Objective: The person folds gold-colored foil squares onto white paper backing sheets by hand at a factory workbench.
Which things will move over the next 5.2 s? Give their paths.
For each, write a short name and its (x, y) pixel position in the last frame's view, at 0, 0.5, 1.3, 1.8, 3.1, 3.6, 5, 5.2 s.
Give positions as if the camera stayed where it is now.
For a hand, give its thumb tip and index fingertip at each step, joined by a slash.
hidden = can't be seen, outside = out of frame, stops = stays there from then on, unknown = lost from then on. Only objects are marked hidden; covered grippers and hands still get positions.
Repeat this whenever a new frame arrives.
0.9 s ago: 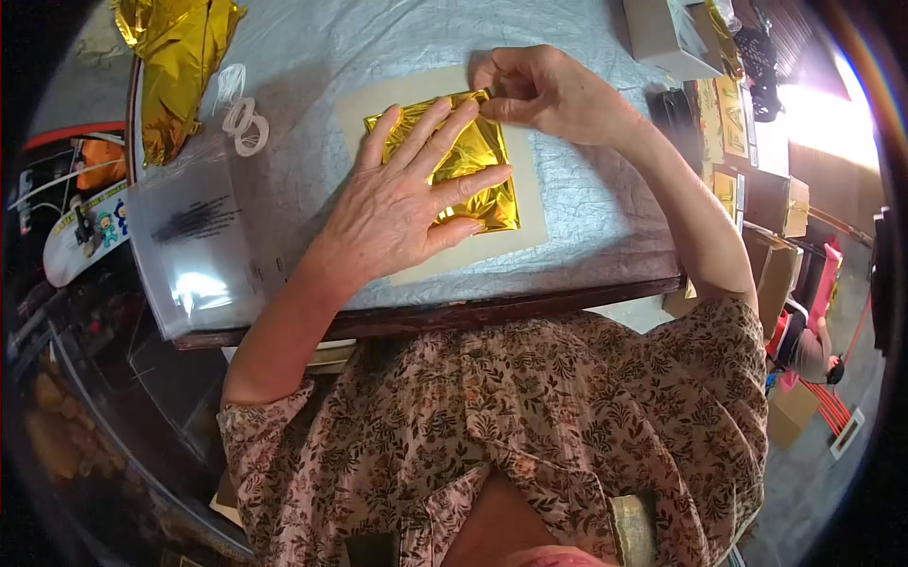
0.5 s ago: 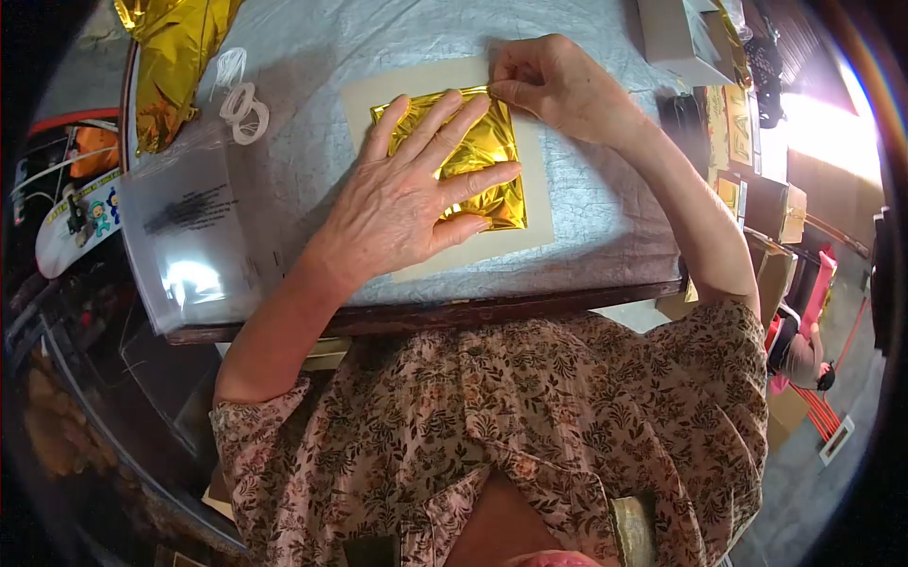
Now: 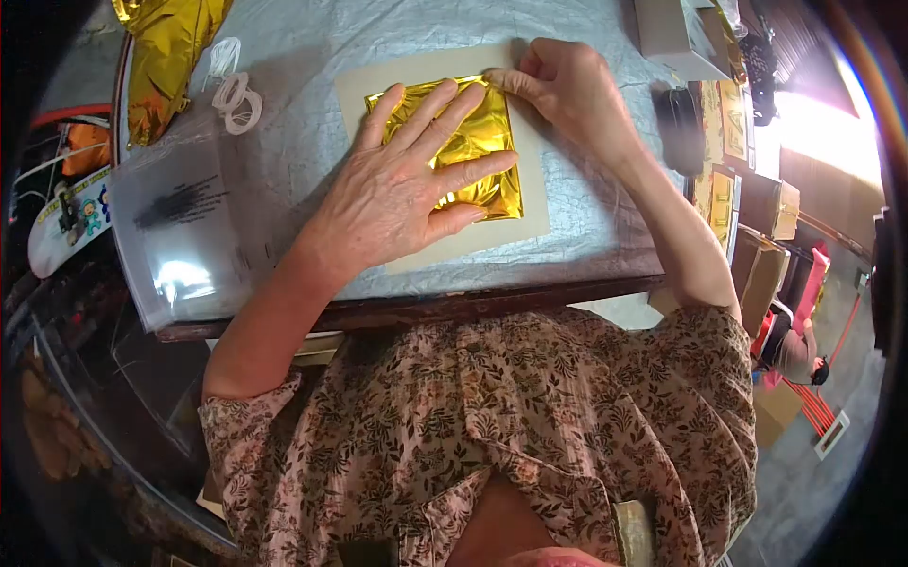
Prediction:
folded gold foil square: (448, 153) (423, 108) (422, 88) (415, 102) (449, 71) (461, 54) (491, 58) (494, 56)
off-white paper backing sheet: (444, 156) (444, 156) (444, 156) (444, 156) (444, 156) (447, 71) (457, 109) (467, 89)
right hand: (495, 76)/(528, 76) outside (481, 140)/(450, 47) (479, 151)/(450, 60) (494, 51)/(499, 60) (516, 49)/(513, 56) (540, 77)/(528, 72) (549, 79)/(535, 76)

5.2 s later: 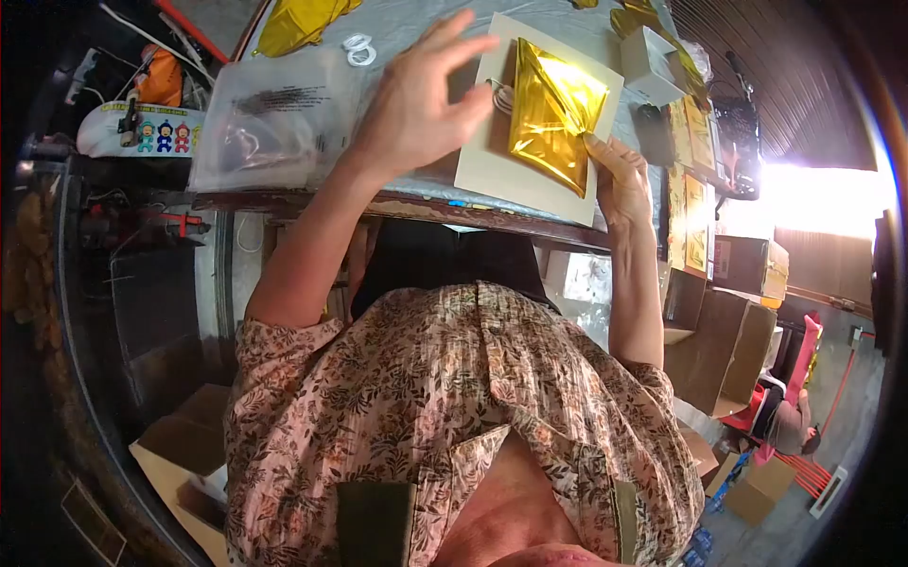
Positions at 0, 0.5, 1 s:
folded gold foil square: (555, 115) (540, 119) (565, 131)
off-white paper backing sheet: (541, 122) (523, 124) (612, 134)
left hand: (489, 91)/(497, 46) (484, 90)/(487, 64) (527, 109)/(525, 99)
right hand: (590, 139)/(580, 136) (582, 140)/(572, 134) (610, 156)/(600, 151)

